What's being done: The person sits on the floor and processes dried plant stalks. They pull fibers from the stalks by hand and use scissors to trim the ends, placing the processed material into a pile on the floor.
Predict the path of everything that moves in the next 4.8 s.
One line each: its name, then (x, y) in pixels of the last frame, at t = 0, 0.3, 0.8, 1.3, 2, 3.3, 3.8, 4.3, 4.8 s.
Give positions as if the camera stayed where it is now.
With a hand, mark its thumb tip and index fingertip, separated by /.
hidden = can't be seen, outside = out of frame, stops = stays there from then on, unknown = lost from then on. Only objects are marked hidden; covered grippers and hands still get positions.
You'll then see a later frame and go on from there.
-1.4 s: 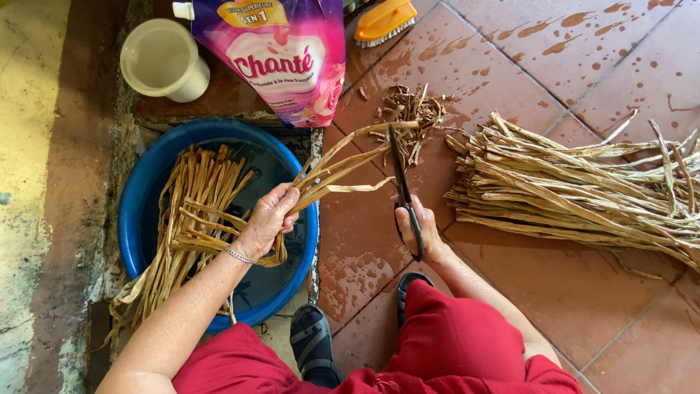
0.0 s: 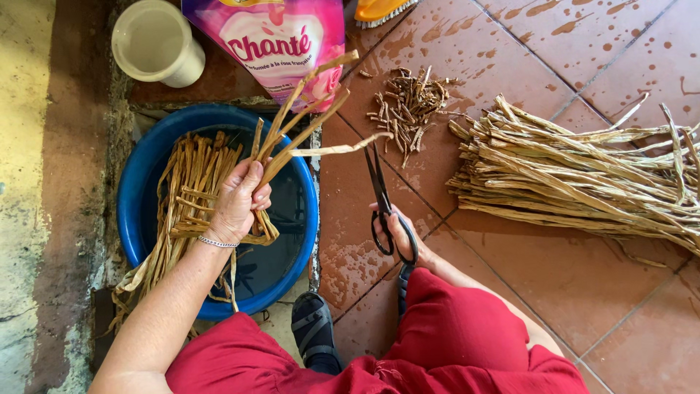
black-handled scissors: (384, 208) (393, 200) (367, 211) (375, 208) stops
small bunch of dried stalks: (266, 166) (272, 174) (272, 174) (341, 163) (604, 164) (580, 158) (579, 138) hidden hidden
left hand: (257, 163)/(272, 166) (265, 171)/(279, 173) (283, 179)/(284, 180) (349, 170)/(348, 159) (295, 196)/(294, 177) (300, 219)/(303, 208) (288, 235)/(291, 227) (278, 227)/(275, 220) (260, 225)/(249, 219)
right hand: (392, 215)/(374, 207) (393, 200)/(381, 205) (379, 227)/(376, 206) (329, 223)/(332, 184) (695, 156)/(669, 156) (516, 146)/(505, 128) (494, 143)/(520, 88) (482, 152)/(491, 107) (308, 227)/(304, 210)

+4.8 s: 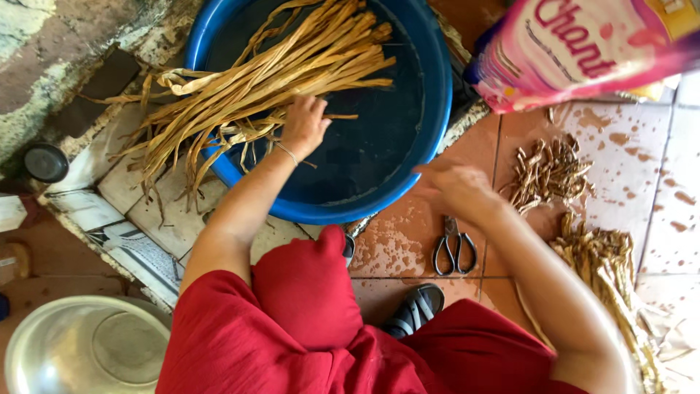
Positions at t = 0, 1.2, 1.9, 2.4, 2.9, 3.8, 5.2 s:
single long tan stalk: (306, 118) (359, 147) (434, 158) (484, 175) (415, 192) (436, 171) hidden
single long tan stalk: hidden hidden hidden hidden (312, 126) (371, 122) (462, 145)
left hand: (329, 122)/(324, 106) (422, 132)/(416, 141) (420, 161)/(412, 162) (363, 183)/(353, 191) (353, 123)/(338, 108) (326, 99)/(332, 85) (408, 159)/(401, 163)
right hand: (415, 195)/(418, 173) (466, 103)/(448, 107) outside outside (459, 123)/(459, 128) (476, 108)/(474, 108) (680, 96)/(664, 93)

